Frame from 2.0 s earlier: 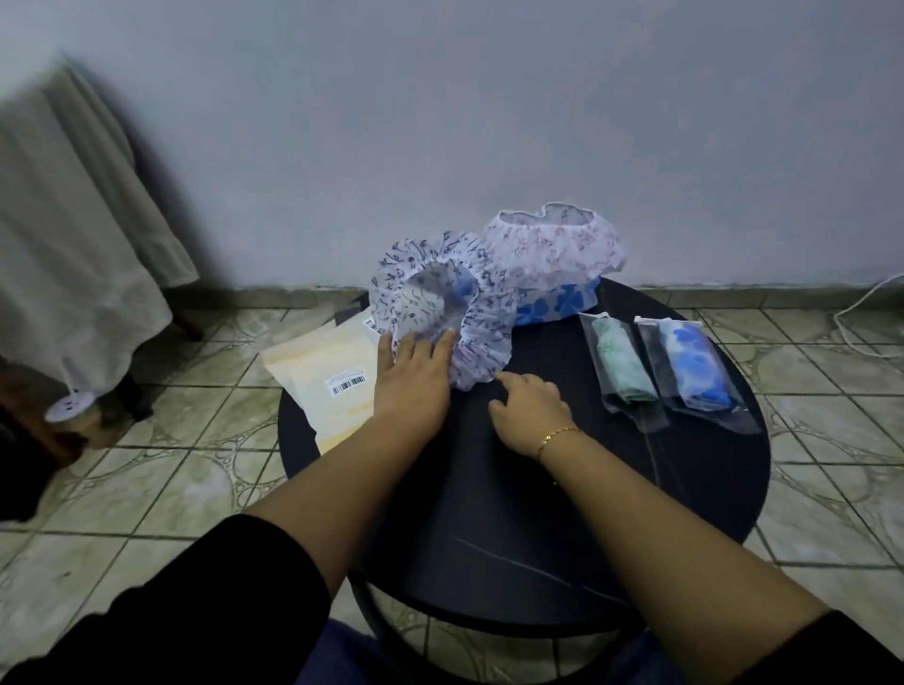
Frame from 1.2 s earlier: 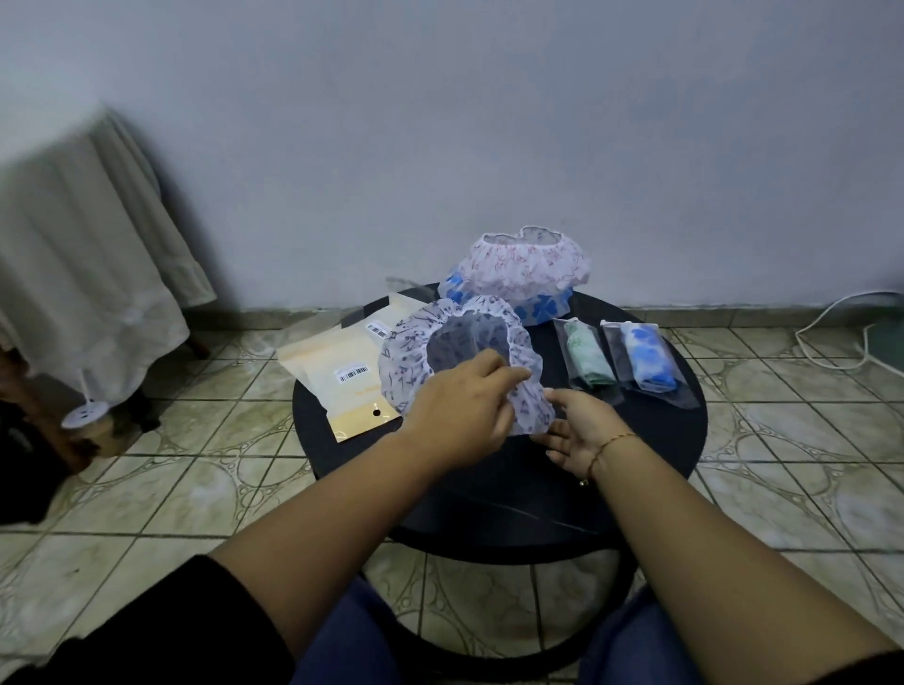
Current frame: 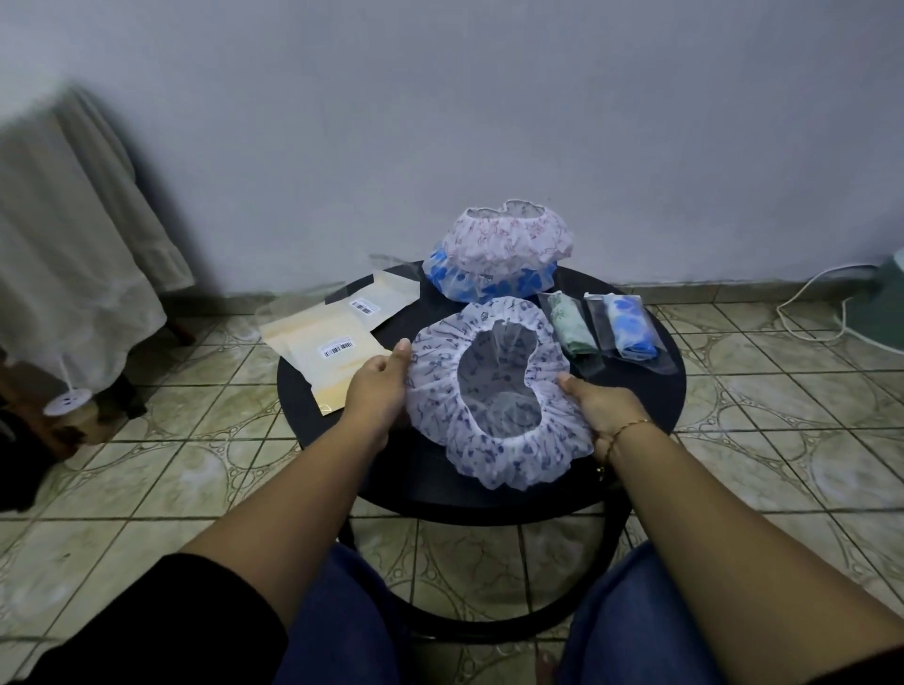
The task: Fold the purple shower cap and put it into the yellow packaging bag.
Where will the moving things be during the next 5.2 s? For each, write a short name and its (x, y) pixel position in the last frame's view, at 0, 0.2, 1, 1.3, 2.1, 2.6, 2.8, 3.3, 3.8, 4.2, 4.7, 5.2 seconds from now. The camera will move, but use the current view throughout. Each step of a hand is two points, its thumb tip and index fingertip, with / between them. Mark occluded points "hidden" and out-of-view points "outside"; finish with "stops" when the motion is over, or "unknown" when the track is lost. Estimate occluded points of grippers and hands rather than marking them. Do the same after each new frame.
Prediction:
purple patterned shower cap: (497, 391) (483, 398) (476, 387) (494, 410) (493, 428) (492, 436) (488, 430) (473, 435) (482, 437) (484, 425) (487, 429) (488, 421)
left hand: (408, 331)/(415, 370) (372, 337)/(374, 374) (387, 401)/(387, 400) (394, 394)/(408, 400) (400, 323)/(402, 359) (424, 379)/(377, 371) (419, 358)/(364, 355) (398, 392)/(352, 358) (429, 339)/(408, 352) (393, 346)/(384, 370) (479, 393)/(464, 371) (494, 408)/(474, 365)
right hand: (546, 376)/(550, 396) (573, 371)/(566, 386) (556, 374)/(537, 380) (551, 406)/(542, 407) (560, 380)/(588, 369) (586, 397)/(593, 370) (577, 380)/(593, 362) (474, 400)/(495, 372) (473, 394)/(484, 356) (475, 395)/(495, 359) (504, 389)/(513, 372) (576, 367)/(571, 368)

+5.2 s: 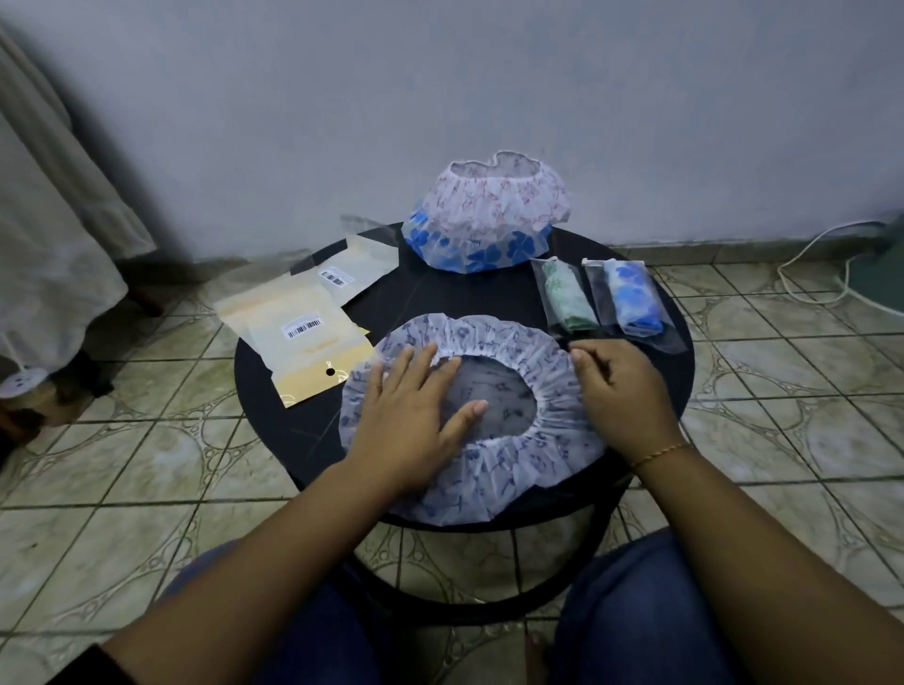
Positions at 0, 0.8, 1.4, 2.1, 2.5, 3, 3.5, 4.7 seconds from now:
left hand: (481, 403)/(459, 349) (509, 473)/(469, 382) (505, 511)/(521, 464) (472, 373)/(473, 342) (462, 375)/(452, 338) (440, 339)/(435, 309) (449, 349)/(433, 310) (518, 479)/(494, 348)
right hand: (576, 351)/(569, 351) (576, 397)/(600, 419) (583, 415)/(624, 459) (547, 363)/(551, 338) (496, 389)/(527, 356) (482, 313)/(458, 282) (470, 313)/(476, 317) (564, 364)/(583, 345)

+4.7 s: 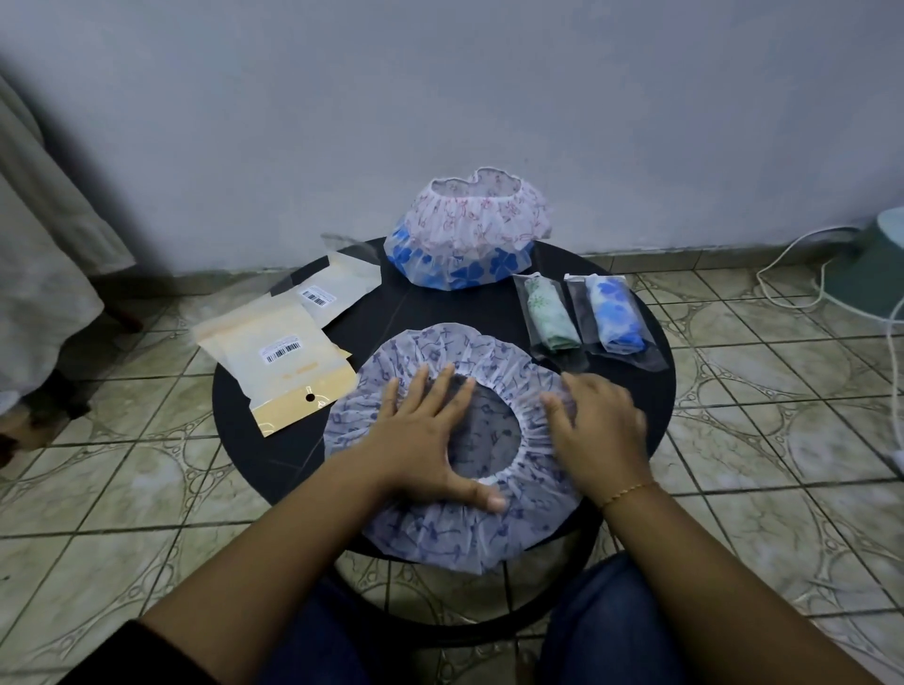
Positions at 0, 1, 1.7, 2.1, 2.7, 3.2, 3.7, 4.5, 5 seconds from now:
purple patterned shower cap: (456, 442) (468, 414) (448, 400) (449, 399) (459, 406) (466, 410) (468, 402) (467, 410) (469, 409)
left hand: (500, 506)/(475, 371) (523, 457)/(493, 355) (439, 414)/(438, 406) (434, 442)/(431, 381) (455, 495)/(424, 368) (441, 342)/(420, 378) (425, 423)/(409, 369) (430, 320)/(412, 328) (437, 298)/(417, 317)
right hand: (545, 387)/(564, 365) (527, 356)/(531, 384) (415, 404)/(403, 360) (418, 431)/(403, 393) (450, 469)/(426, 423) (467, 453)/(443, 439) (446, 440)/(429, 397) (444, 454)/(418, 416) (445, 452)/(419, 411)

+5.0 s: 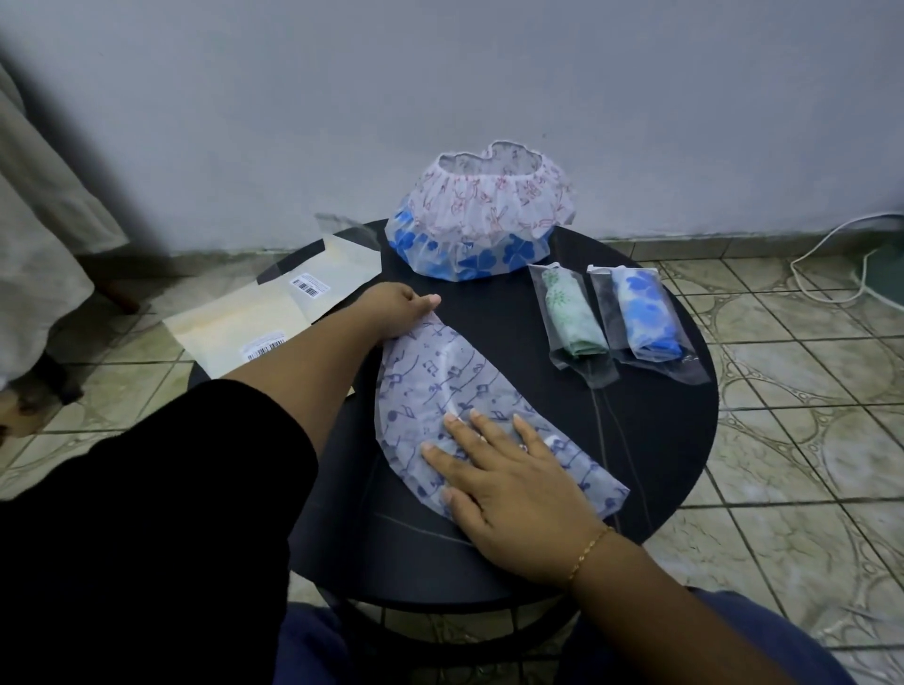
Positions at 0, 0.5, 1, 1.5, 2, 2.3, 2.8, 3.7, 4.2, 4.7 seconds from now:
left hand: (442, 292)/(420, 312) (441, 303)/(404, 286) (467, 344)/(474, 324) (508, 429)/(473, 361) (529, 476)/(491, 388) (534, 485)/(485, 387) (490, 400)/(485, 378) (436, 271)/(411, 329) (458, 312)/(449, 341) (438, 331)/(429, 303)
right hand: (446, 482)/(417, 428) (445, 487)/(416, 431) (449, 489)/(415, 440) (590, 485)/(560, 417) (607, 489)/(589, 449) (619, 501)/(601, 479) (539, 464)/(510, 425) (433, 468)/(434, 387) stops

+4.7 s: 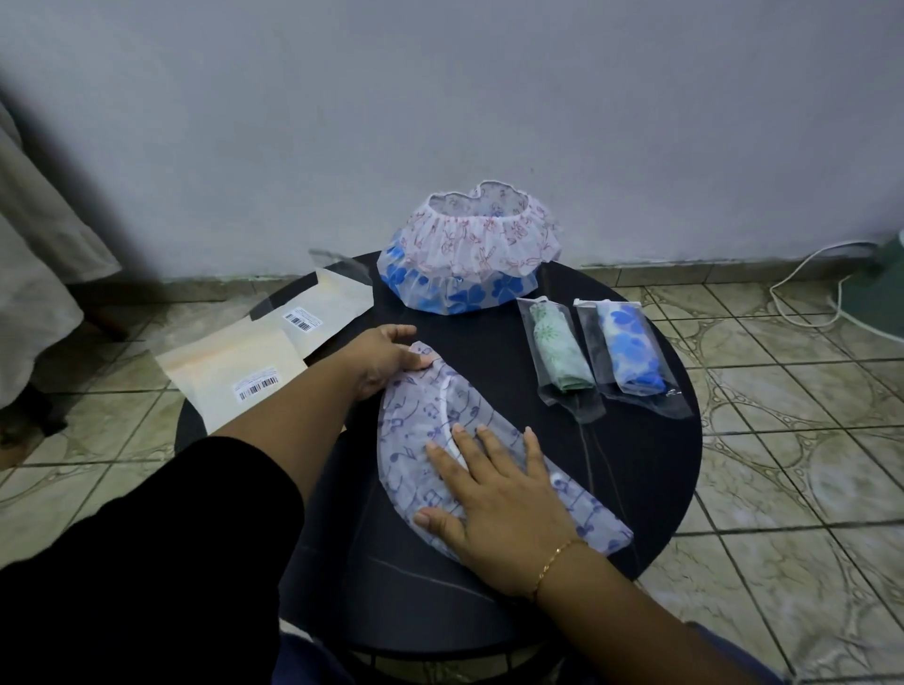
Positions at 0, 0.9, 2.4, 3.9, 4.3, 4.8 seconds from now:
purple patterned shower cap: (475, 458) (470, 472) (461, 469) (451, 453) (454, 448) (452, 444)
left hand: (429, 367)/(420, 337) (468, 404)/(459, 361) (460, 470)/(458, 410) (469, 554)/(455, 538) (457, 512)/(441, 526) (452, 499)/(423, 527)
right hand: (423, 506)/(427, 425) (483, 520)/(473, 439) (475, 643)/(470, 512) (506, 537)/(508, 541) (510, 494)/(517, 515) (509, 490)/(527, 509)

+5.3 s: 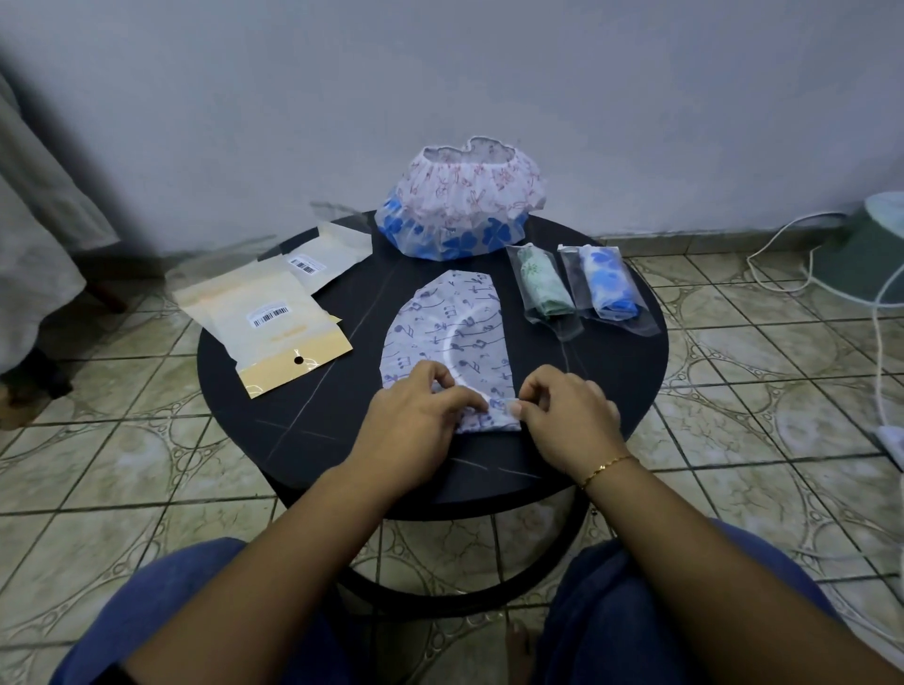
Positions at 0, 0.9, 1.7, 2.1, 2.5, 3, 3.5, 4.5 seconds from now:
left hand: (462, 403)/(484, 398) (480, 403)/(484, 403) (456, 374)/(433, 401) (449, 370)/(433, 398) (462, 393)/(502, 362) (457, 395)/(462, 344) (467, 414)/(462, 413) (430, 375)/(396, 403)
right hand: (511, 394)/(519, 395) (502, 400)/(498, 383) (519, 376)/(518, 393) (517, 370)/(520, 382) (513, 376)/(527, 363) (492, 409)/(471, 373) (481, 382)/(473, 392) (473, 363)/(485, 368)

